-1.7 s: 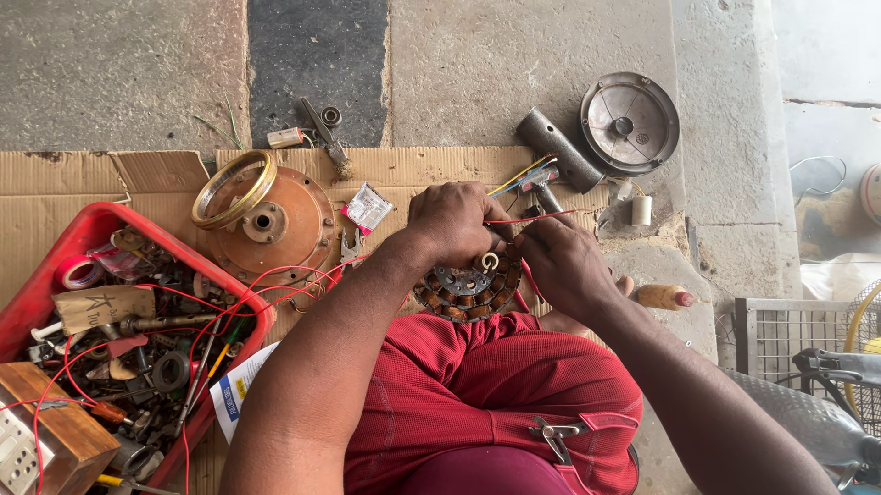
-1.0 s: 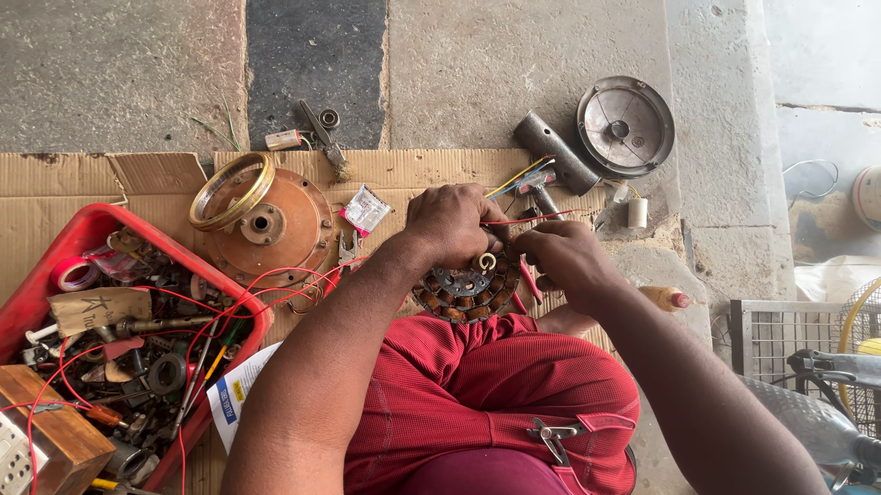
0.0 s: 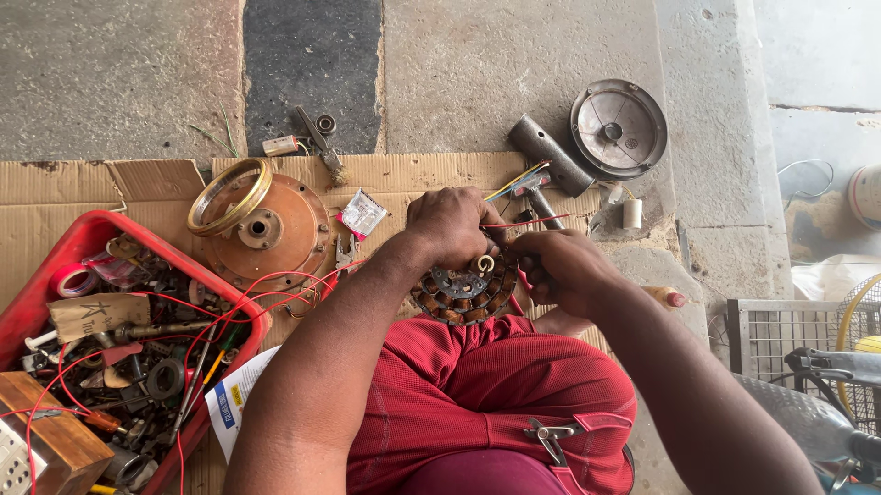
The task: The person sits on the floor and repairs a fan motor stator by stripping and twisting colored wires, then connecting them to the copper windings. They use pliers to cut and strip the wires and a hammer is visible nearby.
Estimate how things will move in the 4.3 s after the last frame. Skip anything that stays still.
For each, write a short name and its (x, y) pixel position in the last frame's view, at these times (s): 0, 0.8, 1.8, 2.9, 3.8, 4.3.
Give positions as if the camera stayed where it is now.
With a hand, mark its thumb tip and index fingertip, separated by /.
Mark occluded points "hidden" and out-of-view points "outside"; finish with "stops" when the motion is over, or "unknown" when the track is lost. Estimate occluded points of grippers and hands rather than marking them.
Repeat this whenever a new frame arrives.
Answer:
left hand: (494, 256)/(503, 237) (498, 254)/(507, 236) (499, 250)/(507, 235) (502, 245)/(507, 226) (500, 244)/(508, 221) (497, 235)/(508, 220)
right hand: (516, 245)/(510, 256) (513, 252)/(517, 242) (520, 246)/(522, 244) (522, 242)/(523, 230) (526, 253)/(512, 225) (514, 243)/(517, 235)

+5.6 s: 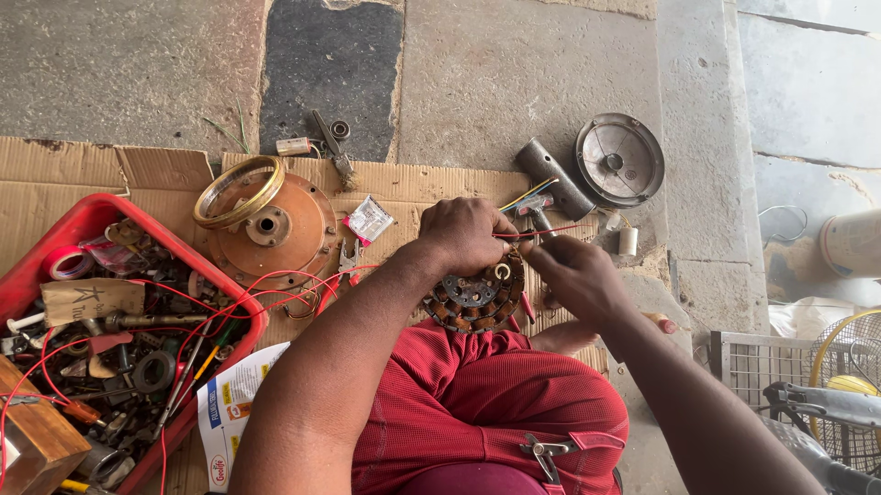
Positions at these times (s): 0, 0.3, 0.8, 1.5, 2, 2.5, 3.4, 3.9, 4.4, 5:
left hand: (506, 252)/(516, 237) (502, 251)/(515, 237) (502, 253)/(516, 237) (507, 252)/(517, 237) (508, 252)/(516, 237) (500, 248)/(515, 237) (507, 248)/(516, 236) (493, 266)/(504, 250) stops
right hand: (532, 251)/(539, 253) (528, 244)/(520, 262) (537, 271)/(533, 247) (523, 245)/(524, 254) (524, 248)/(527, 242) (506, 264)/(513, 260) (518, 261)/(522, 255) (514, 259)/(516, 265) (517, 256)/(516, 263) (514, 267)/(514, 254)

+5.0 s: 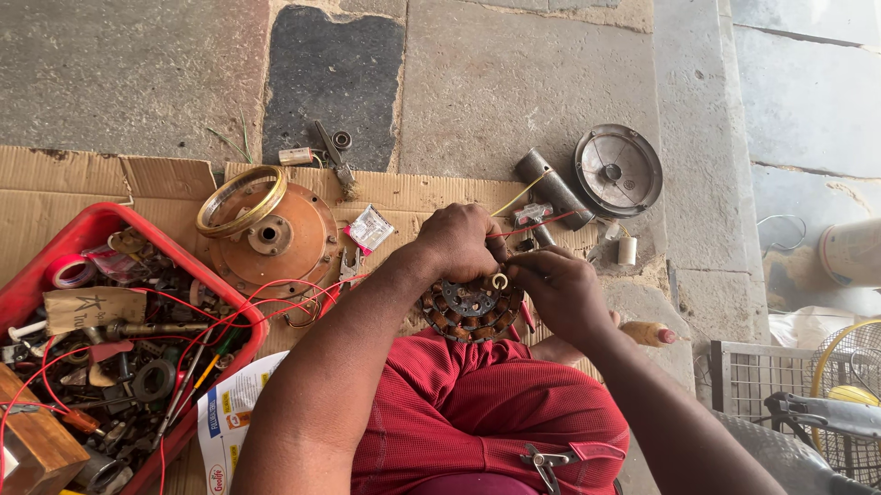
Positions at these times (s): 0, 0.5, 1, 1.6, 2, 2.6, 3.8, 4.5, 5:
bundle of colored lead wires: (502, 231) (503, 231) (505, 228) (505, 230) (504, 230) (487, 231) hidden (511, 340) (515, 343)
left hand: (492, 275)/(497, 257) (495, 271)/(499, 255) (492, 270)/(499, 254) (493, 271)/(500, 253) (491, 270)/(498, 255) (495, 264)/(496, 254) (459, 226)/(456, 208) unknown
right hand: (512, 274)/(511, 261) (513, 257)/(523, 267) (522, 262)/(521, 248) (516, 257)/(525, 262) (543, 245)/(534, 253) (515, 261)/(524, 266) (572, 276)/(564, 296) (552, 387)/(526, 354) (553, 343)/(537, 331)

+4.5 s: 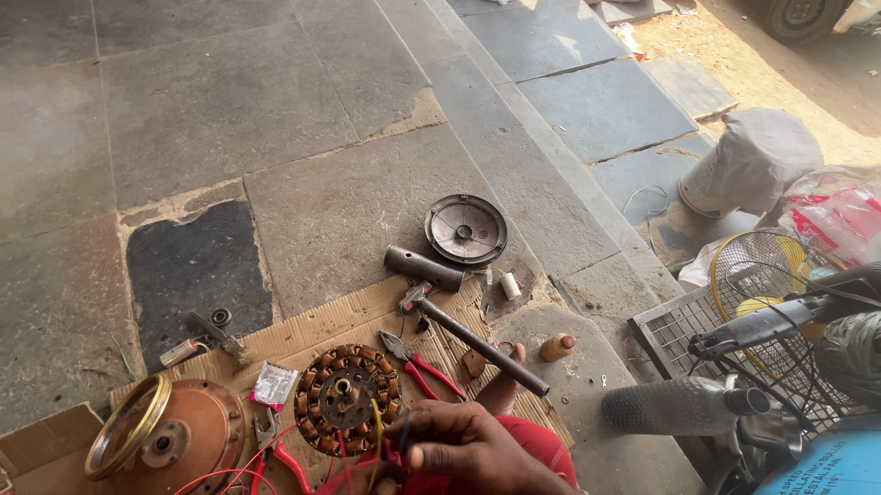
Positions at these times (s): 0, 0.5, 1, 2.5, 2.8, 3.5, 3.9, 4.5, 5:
bundle of colored lead wires: (376, 437) (411, 429) (401, 444) (411, 450) (393, 462) (395, 482) (376, 488) outside (378, 492)
right hand: (423, 461)/(400, 441) (445, 411)/(431, 407) (417, 460)/(393, 452) (435, 461)/(439, 455) (457, 431)/(442, 427) (431, 471)/(439, 472) (429, 455)/(449, 461) outside/(415, 485) (416, 472)/(453, 476)

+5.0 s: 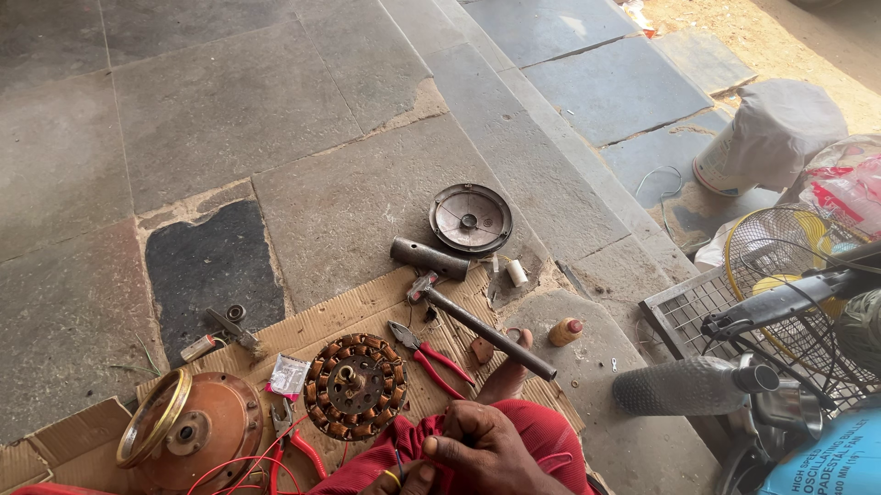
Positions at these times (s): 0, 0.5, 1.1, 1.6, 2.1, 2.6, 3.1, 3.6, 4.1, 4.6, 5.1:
bundle of colored lead wires: (396, 472) (350, 477) (289, 474) (320, 422) (355, 384) (332, 341) (358, 338) (371, 343) (371, 343) (379, 339) (389, 329)
left hand: (411, 464)/(412, 454) (392, 459)/(395, 446) (322, 448)/(330, 434) (296, 385)/(305, 376) (337, 337)/(351, 338) (347, 337)/(344, 328) (362, 346)/(367, 338) (366, 352)/(372, 345) (372, 356)/(374, 347) (379, 357)/(375, 346) (390, 338)/(380, 332)
right hand: (430, 446)/(466, 451) (471, 378)/(477, 403) (462, 386)/(461, 404) (464, 402)/(466, 414) (475, 399)/(471, 407) (445, 373)/(444, 376) (413, 346)/(415, 342) (391, 355)/(389, 339) (390, 353)/(390, 344) (398, 340)/(400, 357) (404, 350)/(390, 334)

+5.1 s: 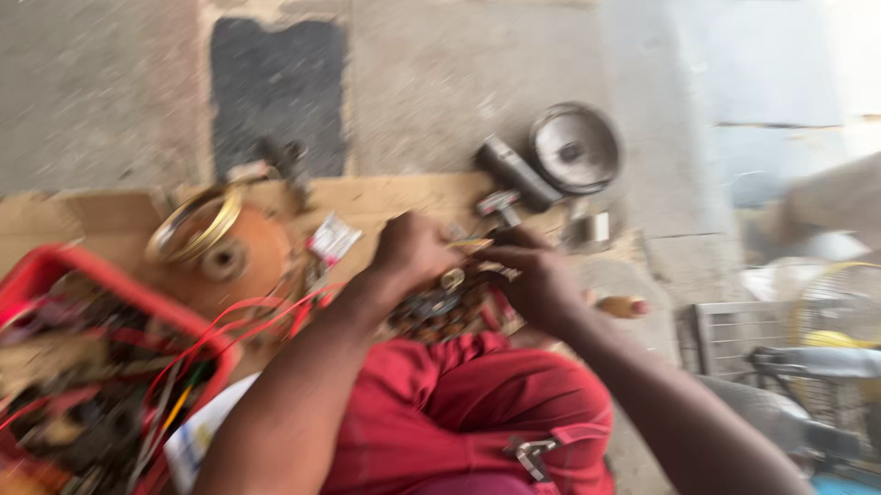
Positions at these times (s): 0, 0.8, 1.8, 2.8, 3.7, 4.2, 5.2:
left hand: (462, 255)/(450, 243) (455, 271)/(444, 267) (454, 274)/(446, 264) (464, 270)/(455, 257) (465, 261)/(459, 251) (463, 263)/(461, 252) (464, 274)/(460, 260)
right hand: (481, 276)/(474, 255) (470, 272)/(476, 270) (475, 283)/(466, 265) (498, 264)/(491, 254) (483, 256)/(479, 262) (490, 264)/(481, 247) (481, 284)/(482, 251)

